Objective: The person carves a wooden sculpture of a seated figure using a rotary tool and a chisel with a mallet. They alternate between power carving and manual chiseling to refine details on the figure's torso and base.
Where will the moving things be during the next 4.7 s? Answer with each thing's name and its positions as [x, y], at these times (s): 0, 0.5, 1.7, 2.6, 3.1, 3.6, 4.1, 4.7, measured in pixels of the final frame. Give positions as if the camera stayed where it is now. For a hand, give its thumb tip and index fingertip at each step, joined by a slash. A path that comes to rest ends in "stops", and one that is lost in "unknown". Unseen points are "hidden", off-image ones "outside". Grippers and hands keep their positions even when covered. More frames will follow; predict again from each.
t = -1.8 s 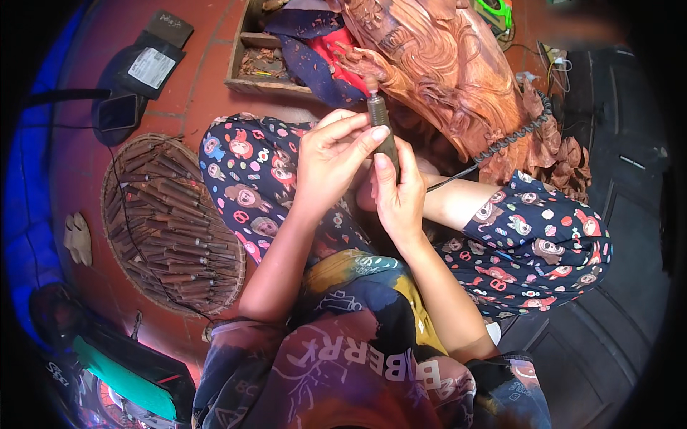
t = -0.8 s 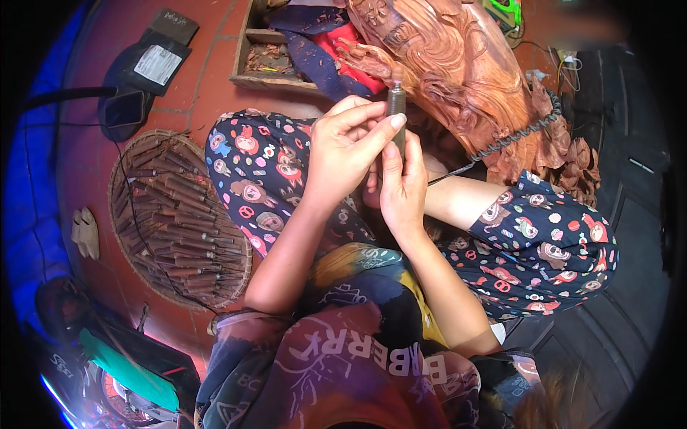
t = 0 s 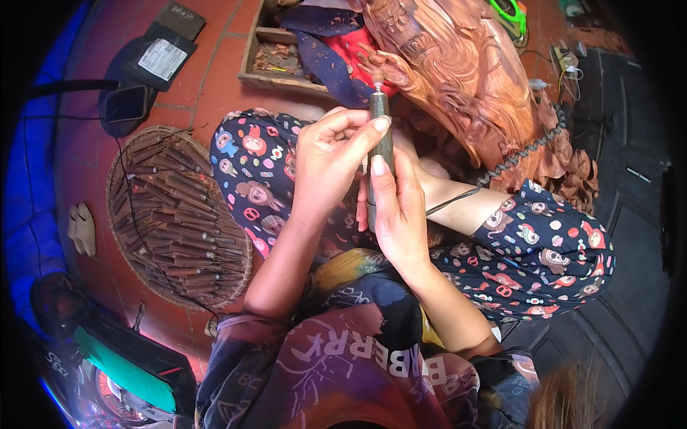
dark green rotary carving tool: [380, 148] [378, 148] [391, 132] [430, 150] [479, 130] [474, 121] [482, 111] [489, 100]
left hand: [379, 125]/[386, 118] [382, 121]/[384, 123] [391, 124]/[389, 109] [423, 133]/[427, 136] [457, 112]/[469, 119] [454, 100]/[461, 115] [452, 91]/[468, 108] [463, 86]/[495, 101]
right hand: [378, 157]/[365, 150] [375, 156]/[362, 151] [381, 143]/[387, 119] [426, 171]/[436, 141] [482, 150]/[478, 103] [480, 143]/[475, 98] [498, 134]/[482, 85] [519, 122]/[486, 72]

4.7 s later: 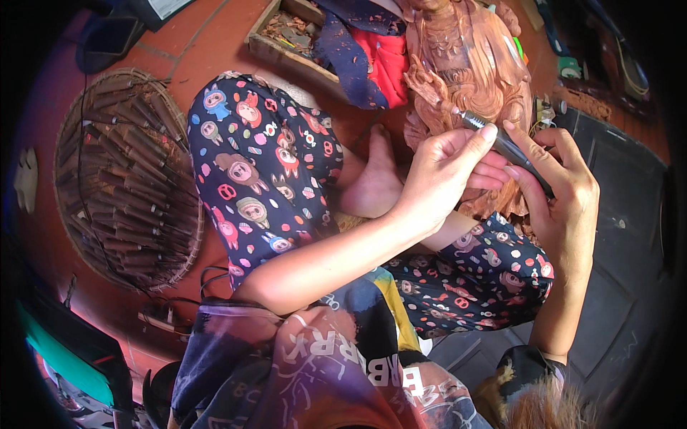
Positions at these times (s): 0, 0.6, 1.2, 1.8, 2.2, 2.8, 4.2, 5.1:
dark green rotary carving tool: [505, 146] [484, 170] [444, 160] [440, 169] [421, 164] [406, 175] [377, 164] [401, 165]
left hand: [488, 127]/[503, 147] [473, 144]/[479, 158] [441, 139]/[436, 154] [436, 153]/[430, 159] [424, 142]/[416, 153] [427, 140]/[413, 147] [414, 129]/[397, 136] [419, 148]/[407, 144]
right hand: [523, 171]/[515, 126] [482, 193]/[496, 151] [438, 184]/[458, 147] [426, 189]/[449, 158] [411, 191]/[430, 155] [403, 186]/[414, 148] [376, 170]/[390, 140] [383, 170]/[406, 146]

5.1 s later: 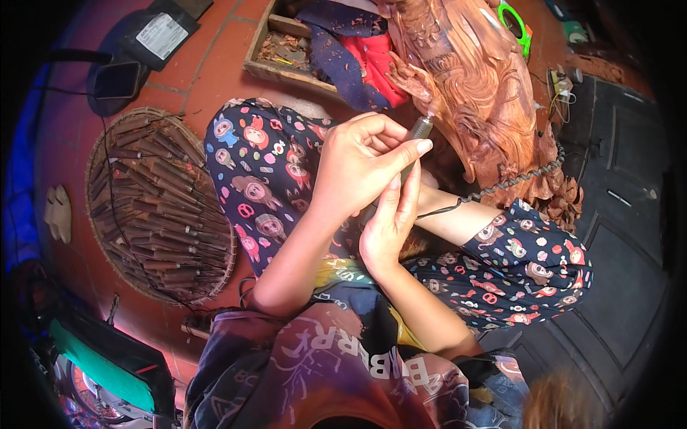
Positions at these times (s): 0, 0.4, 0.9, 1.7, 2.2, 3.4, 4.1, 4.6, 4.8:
dark green rotary carving tool: [406, 163] [389, 155] [395, 154] [408, 157] [409, 158] [429, 159] [416, 159] [490, 177] [536, 119]
left hand: [420, 143]/[407, 141] [404, 138]/[393, 136] [408, 140]/[397, 134] [421, 139]/[410, 140] [421, 137]/[409, 139] [433, 140]/[426, 143] [413, 141]/[413, 137] [470, 156]/[484, 147] [505, 123]/[527, 116]
right hand: [389, 171]/[411, 143] [372, 169]/[393, 138] [374, 164]/[390, 135] [397, 171]/[409, 138] [400, 171]/[410, 138] [414, 174]/[431, 141] [405, 185]/[420, 143] [487, 197]/[495, 155] [556, 135]/[533, 95]

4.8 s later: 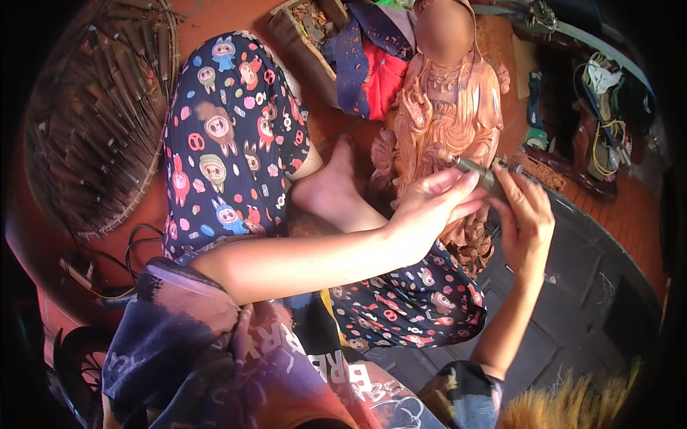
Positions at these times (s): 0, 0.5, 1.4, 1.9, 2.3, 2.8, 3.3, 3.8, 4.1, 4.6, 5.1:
dark green rotary carving tool: [492, 182] [479, 148] [472, 137] [468, 137] [467, 134] [460, 116] [457, 118] [467, 125] [478, 157] [472, 142] [467, 126]
left hand: [469, 175]/[484, 178] [461, 142]/[474, 163] [453, 136]/[471, 156] [445, 131]/[466, 156] [449, 128]/[464, 151] [438, 108]/[453, 130] [436, 110]/[452, 135] [443, 115]/[462, 141] [461, 149]/[469, 177] [452, 127]/[469, 154] [449, 114]/[464, 141]
right hand: [499, 200]/[499, 165] [499, 165]/[481, 130] [507, 156]/[482, 125] [504, 152]/[479, 122] [507, 151]/[481, 120] [495, 151]/[471, 106] [492, 152]/[469, 106] [496, 154]/[476, 115] [506, 179]/[488, 137] [504, 172]/[485, 126] [486, 155]/[476, 114]

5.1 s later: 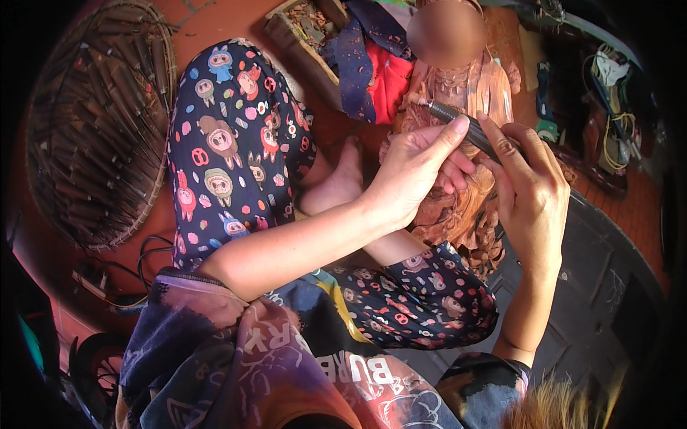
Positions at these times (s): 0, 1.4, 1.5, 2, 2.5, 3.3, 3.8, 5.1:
dark green rotary carving tool: [477, 131] [421, 190] [424, 188] [435, 188] [473, 182] [467, 219] [382, 158] [372, 155]
left hand: [457, 119]/[474, 146] [427, 170]/[420, 186] [433, 169]/[419, 187] [438, 173]/[428, 186] [470, 158]/[453, 193] [442, 221]/[435, 205] [389, 146]/[383, 142] [378, 141]/[376, 139]
right hand: [496, 162]/[486, 118] [405, 212]/[433, 177] [409, 211]/[435, 178] [423, 213]/[445, 180] [475, 205]/[481, 164] [452, 244]/[471, 208] [368, 166]/[376, 143] [364, 163]/[382, 142]

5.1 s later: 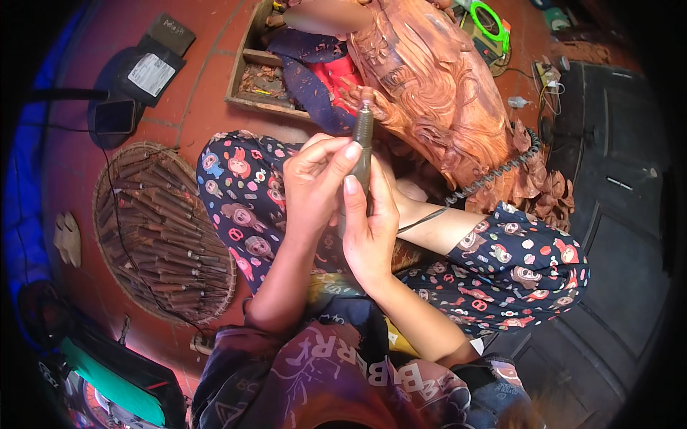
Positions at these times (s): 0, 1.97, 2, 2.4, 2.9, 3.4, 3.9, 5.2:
dark green rotary carving tool: [359, 166] [368, 186] [370, 186] [372, 184] [373, 179] [385, 194] [387, 205] [572, 148]
left hand: [355, 151]/[358, 147] [366, 169]/[365, 166] [370, 167]/[368, 165] [374, 164]/[371, 163] [379, 169]/[374, 158] [387, 187]/[383, 179] [376, 194]/[386, 187] [541, 134]/[560, 139]
right hand: [350, 179]/[363, 148] [363, 200]/[359, 173] [366, 197]/[360, 172] [378, 191]/[362, 170] [374, 187]/[368, 159] [374, 210]/[378, 178] [384, 225]/[403, 195] [583, 203]/[560, 131]

